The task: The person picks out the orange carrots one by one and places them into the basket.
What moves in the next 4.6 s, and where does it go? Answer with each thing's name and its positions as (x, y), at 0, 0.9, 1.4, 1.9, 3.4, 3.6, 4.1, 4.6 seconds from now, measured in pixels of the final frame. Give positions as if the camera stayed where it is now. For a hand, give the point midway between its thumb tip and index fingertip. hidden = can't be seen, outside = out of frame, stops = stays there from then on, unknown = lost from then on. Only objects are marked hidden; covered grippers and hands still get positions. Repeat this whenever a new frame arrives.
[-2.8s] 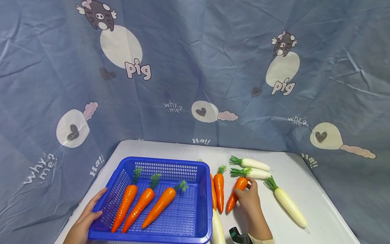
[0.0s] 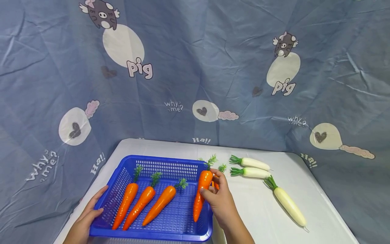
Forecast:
orange carrot: (202, 193) (186, 192) (180, 195) (180, 196) (185, 210) stops
right hand: (201, 179) (184, 177) (178, 181) (178, 182) (179, 180) (179, 180) (185, 175) (193, 173)

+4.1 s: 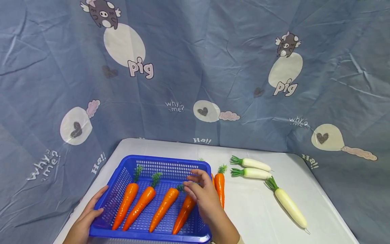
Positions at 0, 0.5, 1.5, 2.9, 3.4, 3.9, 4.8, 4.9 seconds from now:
right hand: (185, 176) (194, 173) (214, 173) (216, 178) (214, 182) (215, 183) (220, 183) (220, 183)

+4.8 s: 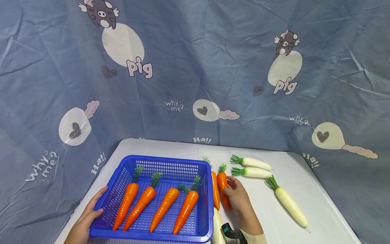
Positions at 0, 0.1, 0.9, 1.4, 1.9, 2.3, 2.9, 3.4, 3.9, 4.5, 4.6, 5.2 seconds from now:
orange carrot: (224, 190) (224, 190) (224, 186) (225, 185) (223, 185) (222, 185) (220, 185) (220, 184) (216, 185) (208, 188) (206, 188) (201, 189)
right hand: (220, 183) (221, 182) (223, 180) (223, 178) (221, 176) (220, 176) (217, 175) (217, 174) (212, 175) (204, 177) (203, 177) (198, 177)

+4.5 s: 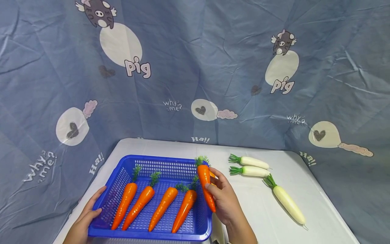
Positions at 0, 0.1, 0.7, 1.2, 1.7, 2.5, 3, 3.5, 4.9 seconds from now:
orange carrot: (207, 186) (205, 187) (200, 187) (196, 189) (189, 190) (181, 191) (177, 191) (175, 190) (148, 207)
right hand: (202, 176) (201, 176) (196, 176) (192, 178) (185, 179) (177, 180) (173, 180) (170, 180) (178, 177)

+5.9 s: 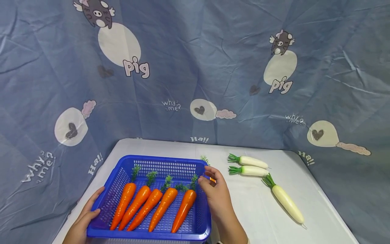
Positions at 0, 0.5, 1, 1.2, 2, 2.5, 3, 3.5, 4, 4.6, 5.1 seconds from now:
right hand: (197, 172) (209, 172) (214, 173) (215, 175) (210, 182) (208, 184) (207, 187) (209, 187) (213, 186) (213, 184) (214, 181)

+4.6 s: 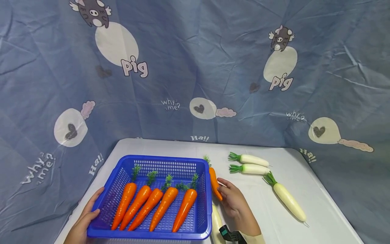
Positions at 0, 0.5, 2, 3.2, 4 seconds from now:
light orange carrot with a curved tip: (215, 184) (215, 179) (216, 174) (197, 177) (181, 206)
right hand: (213, 183) (215, 180) (216, 176) (197, 179) (189, 184)

